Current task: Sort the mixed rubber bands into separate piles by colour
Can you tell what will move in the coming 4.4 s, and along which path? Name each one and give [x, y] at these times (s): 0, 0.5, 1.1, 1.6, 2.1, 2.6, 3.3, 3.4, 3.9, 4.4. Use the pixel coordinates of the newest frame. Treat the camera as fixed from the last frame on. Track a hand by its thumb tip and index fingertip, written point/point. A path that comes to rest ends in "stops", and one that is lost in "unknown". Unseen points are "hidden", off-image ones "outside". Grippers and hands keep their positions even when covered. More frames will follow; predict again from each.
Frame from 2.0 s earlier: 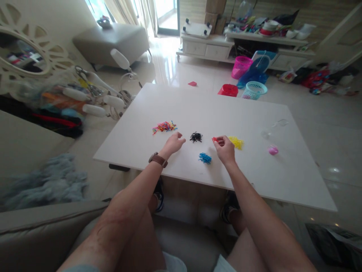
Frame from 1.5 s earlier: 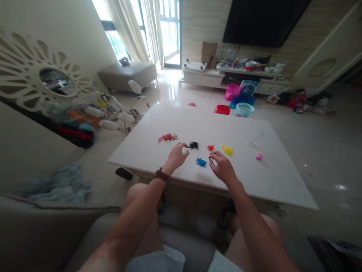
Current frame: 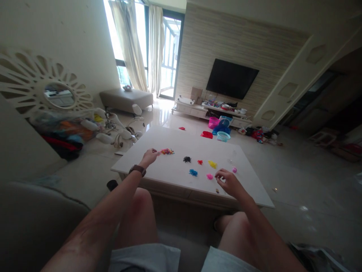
small bunch of mixed rubber bands: hidden hidden hidden [163, 153] [193, 164] [194, 168] stops
left hand: [158, 154]/[158, 153] [161, 156]/[161, 154] [161, 154]/[161, 155] [165, 153]/[165, 154] [195, 163]/[193, 164] [196, 172]/[195, 167] stops
right hand: [217, 179]/[215, 180] [197, 179]/[196, 180] [196, 181]/[195, 183] [195, 182]/[194, 184] [196, 171]/[195, 172] [195, 171]/[194, 170] [209, 167]/[212, 168] [212, 167]/[216, 169] [215, 165]/[217, 165] [197, 170]/[197, 170]

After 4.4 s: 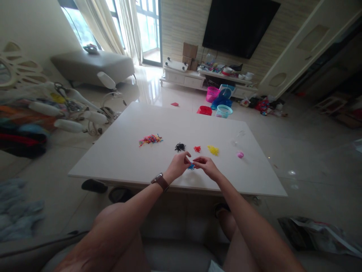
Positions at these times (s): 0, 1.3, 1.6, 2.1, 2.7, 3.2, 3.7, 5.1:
small bunch of mixed rubber bands: [191, 160] [185, 156] [184, 156] [185, 157] [186, 159] hidden hidden hidden
red rubber band: hidden [198, 153] [198, 153] [191, 150] [189, 150] [194, 150] [193, 150] hidden
left hand: [191, 165]/[192, 159] [185, 160]/[187, 156] [185, 160]/[186, 158] [185, 161]/[186, 158] [187, 162]/[188, 161] [186, 162]/[188, 160] [187, 162]/[188, 161] [150, 151]/[147, 147]
right hand: [194, 163]/[194, 162] [199, 158]/[198, 153] [199, 159]/[198, 154] [200, 159]/[198, 153] [187, 158]/[187, 152] [195, 154]/[194, 154] [194, 158]/[193, 153] [194, 161]/[193, 159]

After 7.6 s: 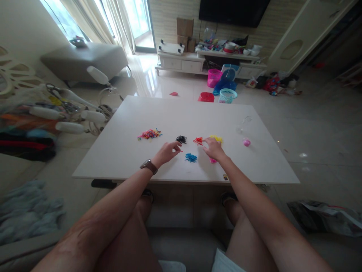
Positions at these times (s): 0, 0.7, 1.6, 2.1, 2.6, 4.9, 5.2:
left hand: [180, 151]/[182, 148] [180, 150]/[182, 147] [180, 151]/[182, 146] [180, 151]/[181, 148] [178, 147]/[180, 149] [157, 145]/[153, 140] [157, 146]/[153, 140]
right hand: [204, 147]/[202, 142] [199, 147]/[197, 144] [192, 152]/[188, 146] [200, 149]/[198, 145] [184, 157]/[179, 154] unknown

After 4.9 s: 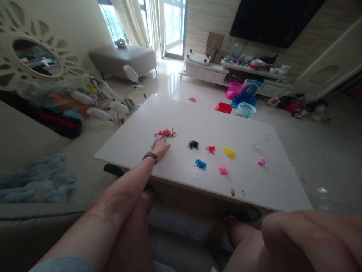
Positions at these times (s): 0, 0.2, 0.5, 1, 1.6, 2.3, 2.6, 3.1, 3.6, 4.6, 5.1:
small bunch of black and red rubber bands: hidden hidden hidden [162, 139] [163, 137] [189, 145] [194, 144] [192, 145] [192, 145] [195, 145] [203, 153]
left hand: [169, 145]/[167, 139] [169, 145]/[166, 139] [169, 144]/[166, 140] [165, 141]/[164, 140] [166, 139]/[166, 138] [190, 144]/[188, 143] [196, 144]/[193, 142] [193, 143]/[190, 142] [193, 143]/[190, 142] [197, 143]/[195, 142] [204, 152]/[201, 152]

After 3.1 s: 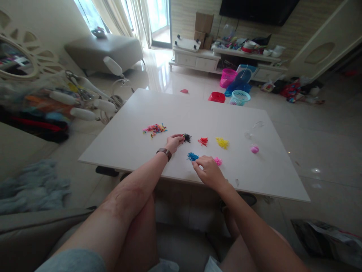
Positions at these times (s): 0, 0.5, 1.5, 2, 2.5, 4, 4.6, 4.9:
small bunch of black and red rubber bands: [184, 138] [185, 138] [187, 139] [195, 146] [195, 147] [195, 146] hidden hidden
left hand: [185, 137]/[182, 135] [185, 137]/[182, 136] [188, 136]/[187, 136] [195, 145]/[194, 145] [195, 147]/[194, 147] [197, 150]/[195, 146] [195, 149]/[193, 146] [188, 149]/[186, 147]
right hand: [193, 162]/[197, 172] [191, 164]/[196, 173] [193, 163]/[194, 168] [196, 160]/[193, 153] [195, 159]/[193, 151] [197, 156]/[193, 149] [201, 152]/[201, 147] [203, 150]/[203, 145]

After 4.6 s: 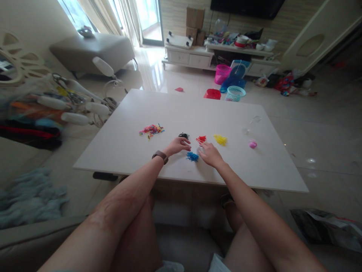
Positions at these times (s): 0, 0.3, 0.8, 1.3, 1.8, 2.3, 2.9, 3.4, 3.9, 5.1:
small bunch of orange and pink rubber bands: hidden hidden hidden [151, 135] [152, 134] [179, 143] [183, 148] stops
left hand: [193, 148]/[190, 145] [185, 148]/[184, 147] [163, 141]/[156, 137] [154, 137]/[152, 134] [154, 133]/[152, 133] [179, 143]/[178, 143] [184, 149]/[183, 148] stops
right hand: [199, 151]/[198, 146] [201, 148]/[201, 143] [199, 147]/[198, 144] [199, 148]/[199, 147] [198, 149]/[198, 149] [191, 154]/[188, 149] [187, 157]/[182, 151] [187, 156]/[181, 151] [187, 156]/[181, 151] [194, 149]/[191, 148]

